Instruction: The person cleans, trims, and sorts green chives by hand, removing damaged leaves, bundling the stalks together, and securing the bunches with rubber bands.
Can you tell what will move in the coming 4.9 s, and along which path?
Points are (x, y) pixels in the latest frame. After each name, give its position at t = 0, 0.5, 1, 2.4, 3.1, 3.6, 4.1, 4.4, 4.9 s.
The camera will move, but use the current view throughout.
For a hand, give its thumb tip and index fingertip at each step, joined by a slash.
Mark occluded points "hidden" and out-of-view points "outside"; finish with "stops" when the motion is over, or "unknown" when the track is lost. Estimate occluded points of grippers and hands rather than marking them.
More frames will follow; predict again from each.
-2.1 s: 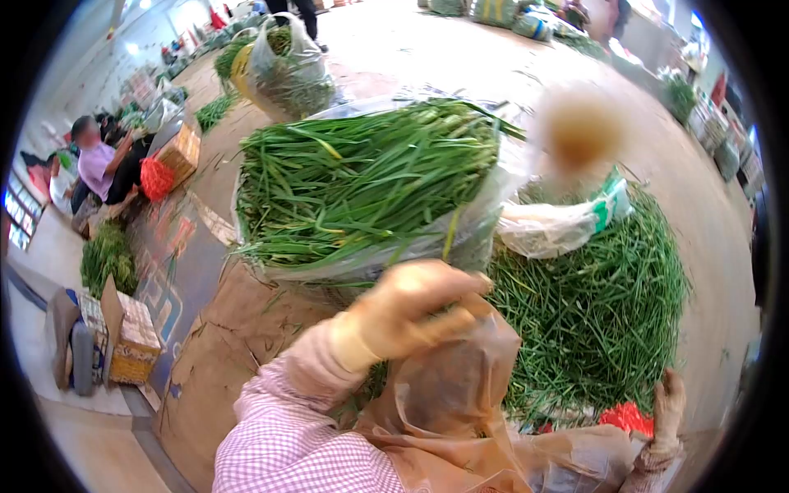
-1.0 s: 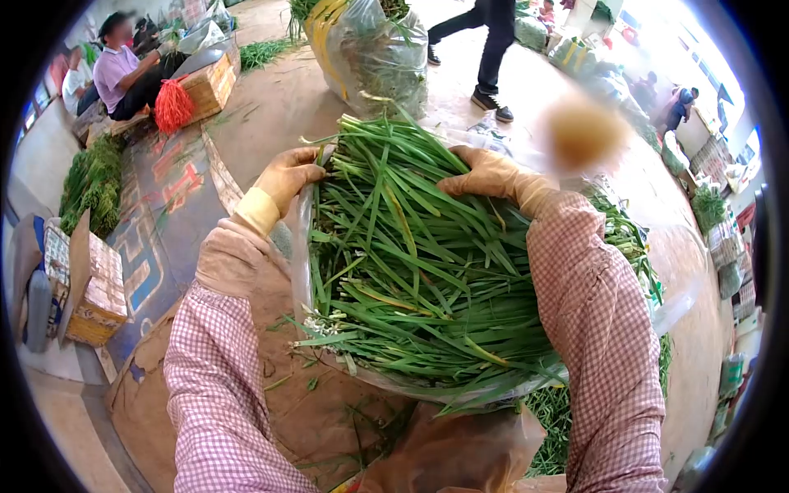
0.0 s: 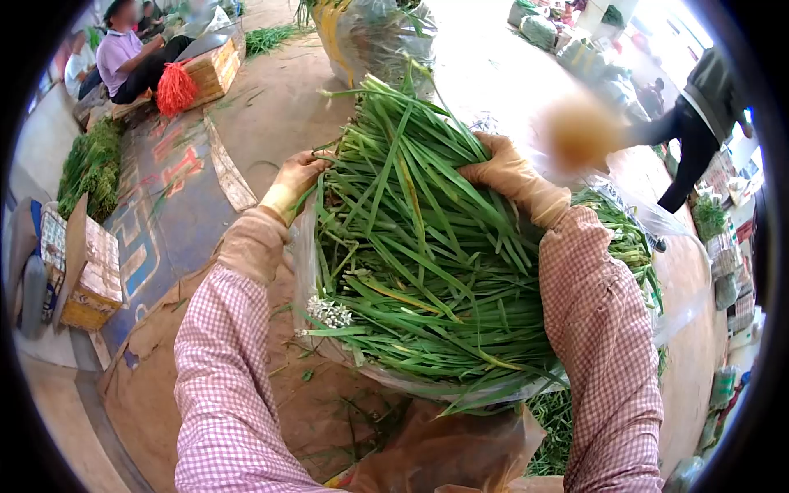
bunch of green chives: (438, 150) (496, 114) (492, 110) (472, 142) (484, 157) (552, 174) (669, 296) (658, 427) outside
left hand: (326, 156)/(334, 151) (347, 148)/(337, 110) (377, 229)/(382, 186) (470, 153)/(453, 127) (434, 124)/(463, 110) (530, 230)/(501, 134) (479, 219)/(473, 167) (464, 208)/(472, 156) unknown
right hand: (458, 175)/(456, 151) (512, 139)/(504, 141) (498, 159)/(496, 142) (481, 192)/(487, 142) (443, 193)/(461, 51) (492, 148)/(503, 118) unknown

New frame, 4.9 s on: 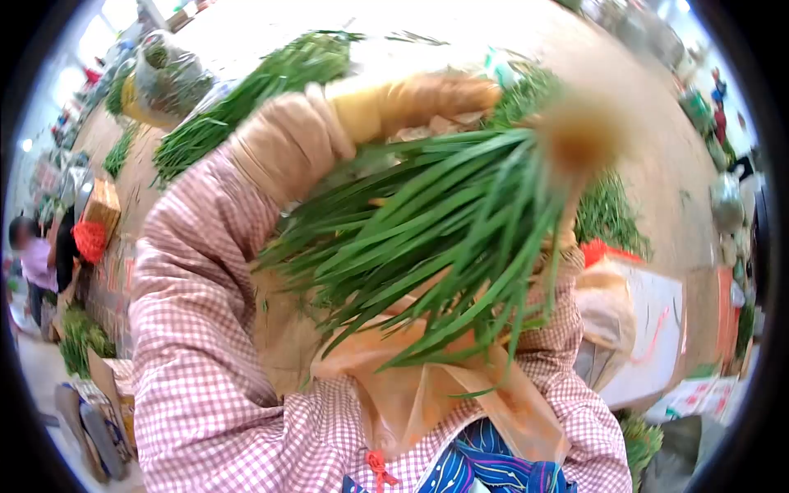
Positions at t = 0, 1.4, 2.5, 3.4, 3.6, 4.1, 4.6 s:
bunch of green chives: (438, 222) (471, 246) (515, 136) (396, 203) (372, 211) (388, 204) (393, 205)
left hand: (506, 84)/(503, 78) (478, 299)/(488, 279) (511, 151)/(501, 154) (341, 278)/(358, 255) (324, 289)/(336, 271) (334, 281)/(337, 287) (342, 280)/(353, 278)
right hand: (587, 141)/(560, 114) (510, 155)/(507, 157) (530, 220)/(516, 223) (503, 140)/(488, 145) (589, 125)/(575, 123) (440, 206)/(439, 180) (509, 178)/(492, 175)

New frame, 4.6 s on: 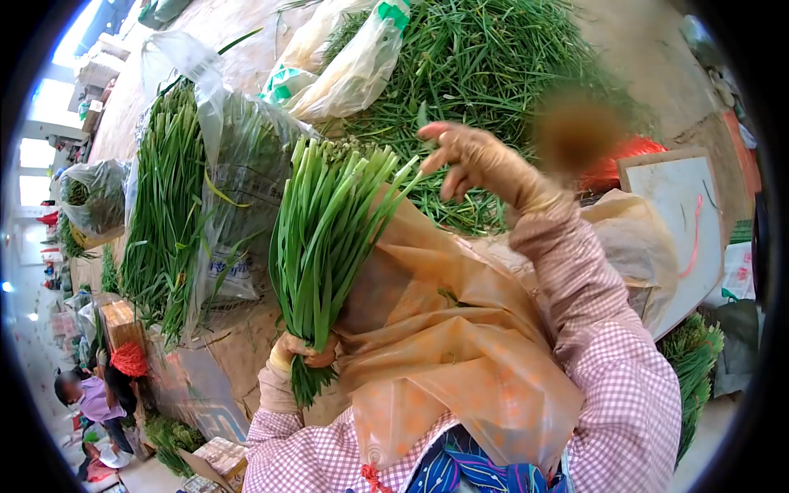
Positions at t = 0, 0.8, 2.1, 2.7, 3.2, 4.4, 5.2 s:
bunch of green chives: (327, 234) (373, 263) (394, 286) (404, 281) (402, 277) (403, 278) (392, 291)
left hand: (312, 348)/(324, 334) (333, 351)/(337, 322) (339, 310)/(378, 289) (341, 311)/(369, 288) (352, 314)/(367, 285) (352, 306)/(370, 282) (323, 297)/(356, 291)
right hand: (443, 139)/(426, 136) (416, 180)/(421, 158) (481, 165)/(483, 136) (485, 154)/(477, 156) (536, 112)/(530, 105) (486, 209)/(485, 205) (450, 229)/(449, 225)

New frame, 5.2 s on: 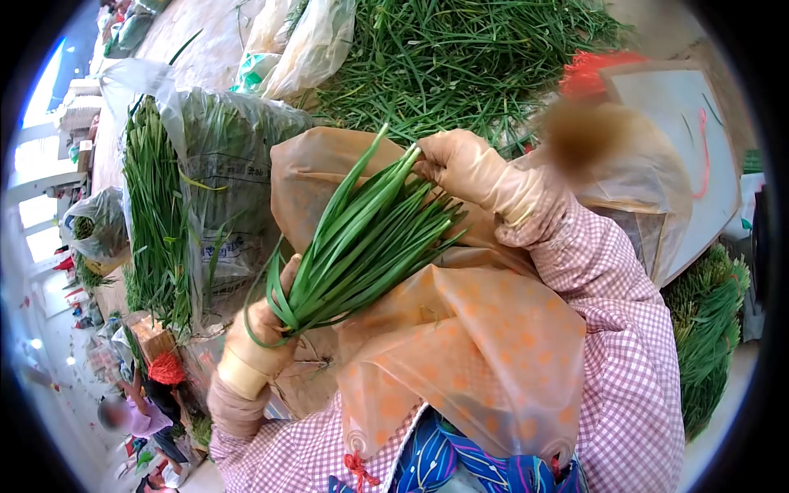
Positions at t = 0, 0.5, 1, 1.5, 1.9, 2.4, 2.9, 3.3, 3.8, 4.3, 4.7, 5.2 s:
bunch of green chives: (367, 240) (322, 68) (345, 200) (338, 207) (332, 208) (333, 209) (357, 208) (351, 208) (351, 208) (341, 211) (345, 219) (353, 208)
left hand: (297, 258)/(331, 246) (192, 146)/(237, 57) (304, 295)/(268, 248) (323, 294)/(279, 255) (326, 303)/(294, 257) (317, 297)/(296, 258) (330, 291)/(287, 251) (337, 291)/(286, 253) (322, 286)/(310, 254) (342, 294)/(298, 257) (351, 294)/(292, 254) (353, 299)/(291, 256)
right hand: (416, 165)/(417, 162) (428, 92)/(392, 110) (469, 1)/(459, 7) (416, 174)/(418, 184) (413, 179)/(389, 162) (344, 186)/(339, 194) (488, 30)/(489, 15) (384, 155)/(383, 141) (435, 68)/(431, 62) (398, 199)/(395, 195) (344, 165)/(369, 141) (405, 85)/(404, 82)

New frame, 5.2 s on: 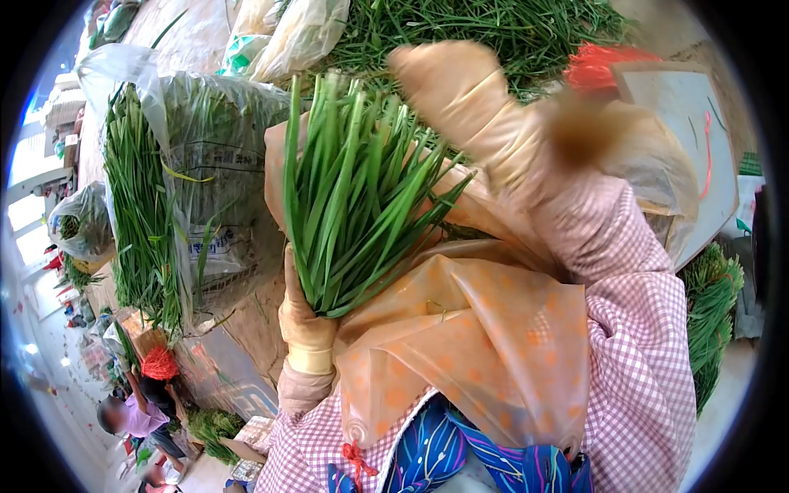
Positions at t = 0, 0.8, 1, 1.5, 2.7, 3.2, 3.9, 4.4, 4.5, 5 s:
bunch of green chives: (351, 197) (347, 195) (343, 204) (344, 202) (343, 201) (326, 203) (305, 217) (323, 203) (322, 204) (334, 205)
left hand: (352, 294)/(285, 251) (350, 290)/(289, 250) (351, 290)/(290, 249) (325, 288)/(286, 256) (343, 296)/(292, 260) (335, 294)/(312, 265) (332, 279)/(307, 252) (333, 292)/(311, 268) (332, 295)/(307, 268) (339, 302)/(303, 272)
right hand: (414, 66)/(412, 63) (406, 41)/(407, 35) (370, 147)/(380, 123) (384, 155)/(381, 143) (371, 113)/(364, 100) (495, 118)/(499, 112) (325, 166)/(309, 147) (441, 85)/(431, 81) (404, 101)/(398, 92) (448, 201)/(448, 193)

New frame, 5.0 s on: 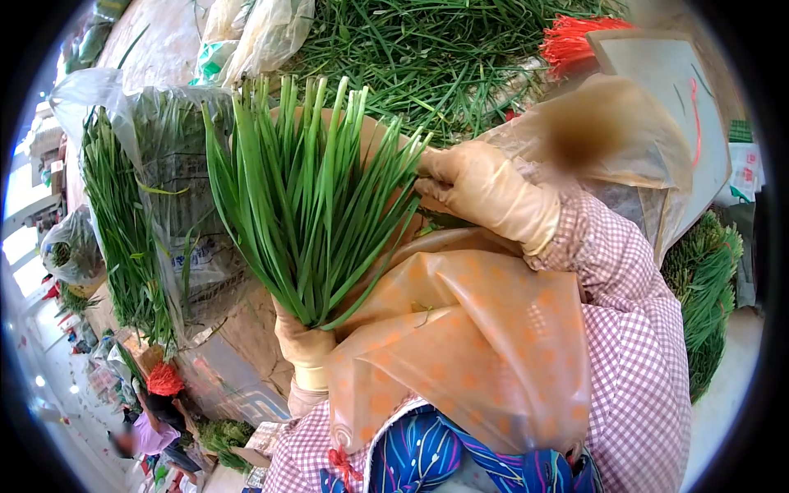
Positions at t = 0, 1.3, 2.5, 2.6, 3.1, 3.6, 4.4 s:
bunch of green chives: (308, 203) (312, 202) (326, 192) (315, 254) (325, 204) (318, 214) (326, 199)
single chive stalk: hidden (497, 102) hidden hidden (350, 331) (233, 223) (310, 265)
left hand: (323, 302)/(282, 274) (313, 315)/(274, 278) (324, 297)/(266, 265) (319, 299)/(258, 265) (339, 294)/(264, 263) (336, 300)/(265, 266) (314, 309)/(279, 266)
right hand: (422, 187)/(422, 179) (645, 46)/(646, 59) unknown

